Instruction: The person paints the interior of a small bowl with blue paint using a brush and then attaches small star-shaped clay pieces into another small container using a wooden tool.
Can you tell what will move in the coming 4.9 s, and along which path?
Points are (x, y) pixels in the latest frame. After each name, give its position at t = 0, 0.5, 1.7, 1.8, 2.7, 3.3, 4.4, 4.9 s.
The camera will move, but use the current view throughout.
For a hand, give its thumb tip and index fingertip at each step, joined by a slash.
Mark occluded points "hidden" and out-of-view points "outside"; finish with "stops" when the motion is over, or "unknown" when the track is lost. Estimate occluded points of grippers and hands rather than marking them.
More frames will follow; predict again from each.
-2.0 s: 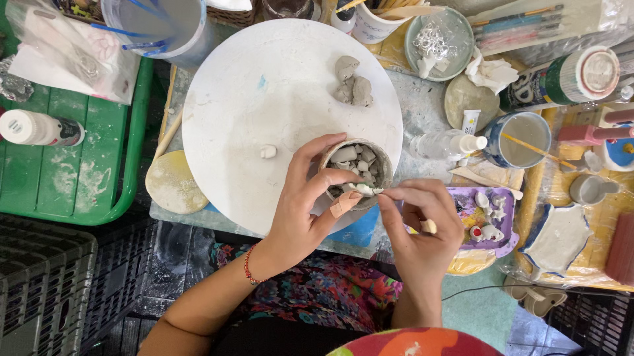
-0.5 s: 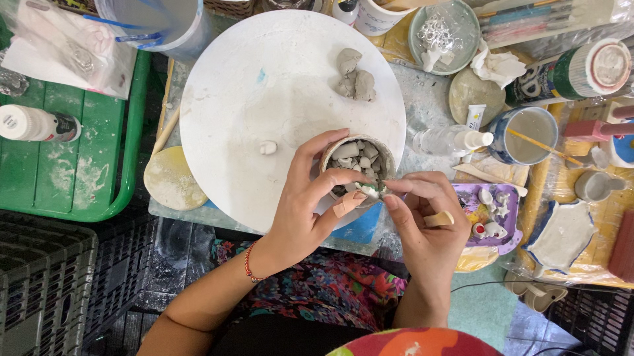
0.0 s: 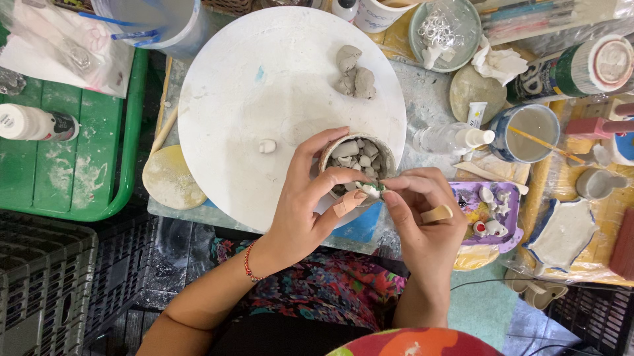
wooden sculpting tool: (436, 215) (433, 209) (434, 204) (436, 203) (430, 220) (476, 281) (482, 306) (474, 304)
white and green star-shaped clay figure: (371, 189) (371, 190) (369, 190) (369, 190) (371, 182) (372, 176) stops
tiny green clay fragment: hidden hidden hidden hidden (401, 219) (408, 255) (425, 269) (418, 259)
left hand: (361, 198)/(363, 178) (360, 200)/(361, 180) (363, 198)/(361, 180) (363, 198)/(360, 180) (400, 232)/(406, 209) (408, 268)/(410, 244) (420, 283)/(423, 261) (410, 270)/(414, 255)
right hand: (387, 192)/(392, 182) (388, 194)/(391, 185) (392, 196)/(391, 189) (395, 195)/(393, 189) (417, 216)/(397, 199) (421, 258)/(433, 249) (427, 269)/(442, 259) (420, 261)/(441, 254)

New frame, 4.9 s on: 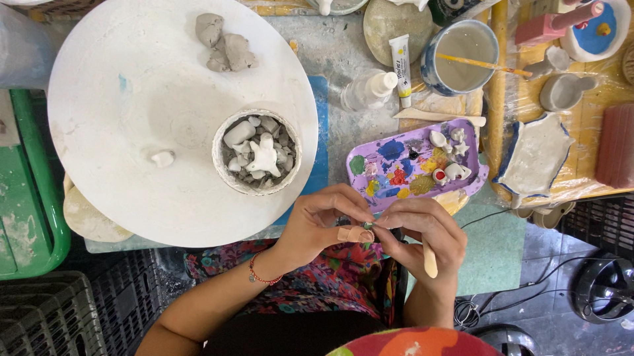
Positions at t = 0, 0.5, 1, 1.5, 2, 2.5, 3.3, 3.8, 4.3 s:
wooden sculpting tool: (429, 259) (423, 263) (419, 260) (419, 258) (414, 262) (417, 260) (413, 252) (407, 247) (416, 250)

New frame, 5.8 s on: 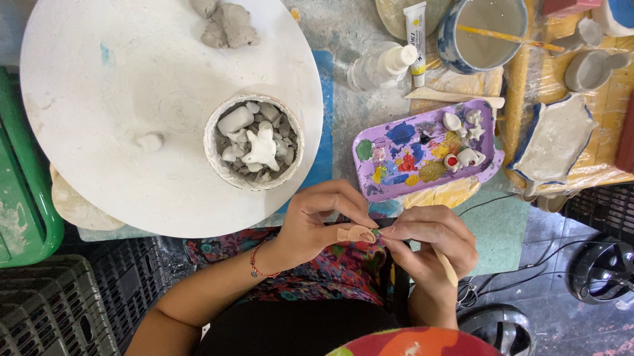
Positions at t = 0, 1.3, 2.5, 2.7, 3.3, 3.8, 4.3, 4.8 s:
wooden sculpting tool: (446, 266) (433, 257) (424, 240) (420, 240) (425, 233) (429, 239) (428, 230) (416, 236)
tiny green clay fragment: (376, 232) (377, 217) hidden hidden (379, 202) hidden hidden hidden
left hand: (366, 238)/(367, 224) (366, 220)/(367, 213) (365, 201)/(370, 203) (366, 200)/(372, 201) (366, 201)/(375, 200) (369, 201)/(373, 200) (368, 203)/(374, 201) (369, 205)/(376, 196)
right hand: (379, 238)/(395, 227) (384, 222)/(392, 211) (378, 213)/(386, 204) (379, 209)/(387, 203) (384, 208)/(392, 200) (383, 209)/(390, 200) (384, 208)/(391, 203) (385, 206)/(395, 199)

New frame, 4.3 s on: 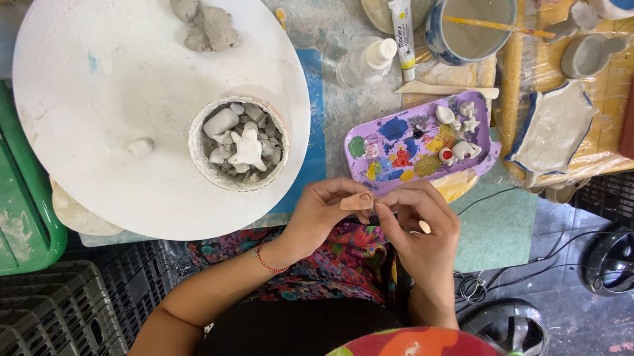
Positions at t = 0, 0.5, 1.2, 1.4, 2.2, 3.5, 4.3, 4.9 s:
wooden sculpting tool: (423, 226) (411, 232) (425, 223) (427, 223) (421, 229) (412, 230) (426, 223) (415, 231)

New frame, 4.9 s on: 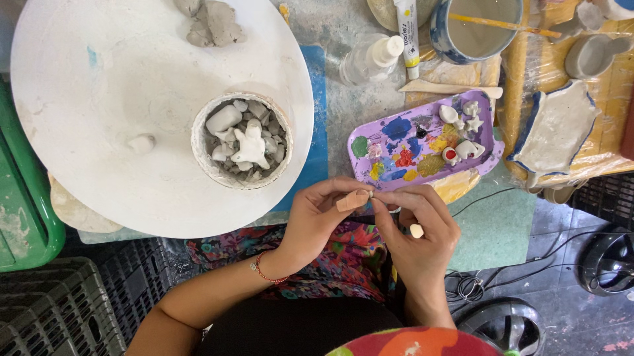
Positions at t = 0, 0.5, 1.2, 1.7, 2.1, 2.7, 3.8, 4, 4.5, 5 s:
wooden sculpting tool: (416, 230) (423, 225) (440, 211) (432, 202) (502, 186) (491, 225) (480, 262) (402, 233) (285, 176) (305, 177)
left hand: (359, 199)/(366, 190) (361, 202)/(369, 193) (376, 183)/(383, 173) (379, 162)/(390, 152) (383, 169)/(395, 160) (444, 247)/(448, 242) (382, 228)/(393, 210) (322, 247)/(322, 238) (215, 224)/(217, 227) (204, 209)/(195, 185)
right hand: (374, 202)/(383, 192) (380, 203)/(385, 196) (400, 185)/(406, 186) (422, 174)/(417, 183) (496, 174)/(497, 171) (479, 222)/(481, 226) (417, 208)/(435, 205) (358, 182)/(365, 178) (251, 150)/(238, 126) (253, 160)/(242, 134)

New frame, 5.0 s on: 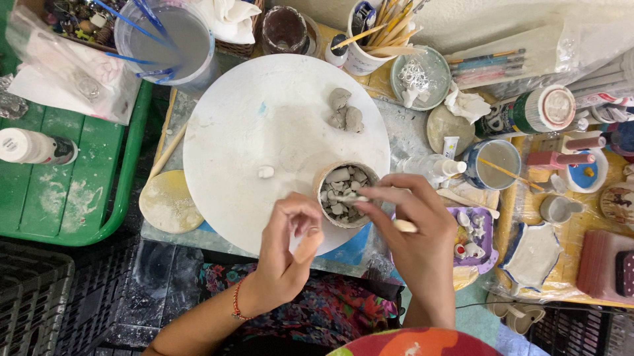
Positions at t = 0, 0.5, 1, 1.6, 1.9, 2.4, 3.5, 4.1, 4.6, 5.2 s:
wooden sculpting tool: (404, 226) (433, 261) (430, 256) (430, 248) (429, 256) (427, 255) (430, 250) (426, 252) (444, 241) (436, 235)
white and green star-shaped clay figure: (353, 199) (366, 217) (360, 226) (362, 221) (361, 221) (362, 221) (364, 221) (363, 218) (365, 217) (356, 206)
left hand: (323, 231)/(317, 212) (361, 235)/(358, 202) (353, 240)/(354, 213) (348, 235)/(353, 209) (349, 235)/(353, 209) (350, 234)/(353, 210) (350, 233)/(355, 209) (352, 230)/(355, 205) (357, 234)/(358, 207) (354, 217)/(351, 197)
right hand: (361, 206)/(367, 185) (381, 222)/(389, 211) (377, 226)/(383, 220) (380, 222)/(384, 213) (373, 224)/(384, 211) (376, 218)/(382, 210) (382, 220)/(382, 214) (379, 219)/(384, 212) (409, 221)/(400, 212) (414, 222)/(400, 221)

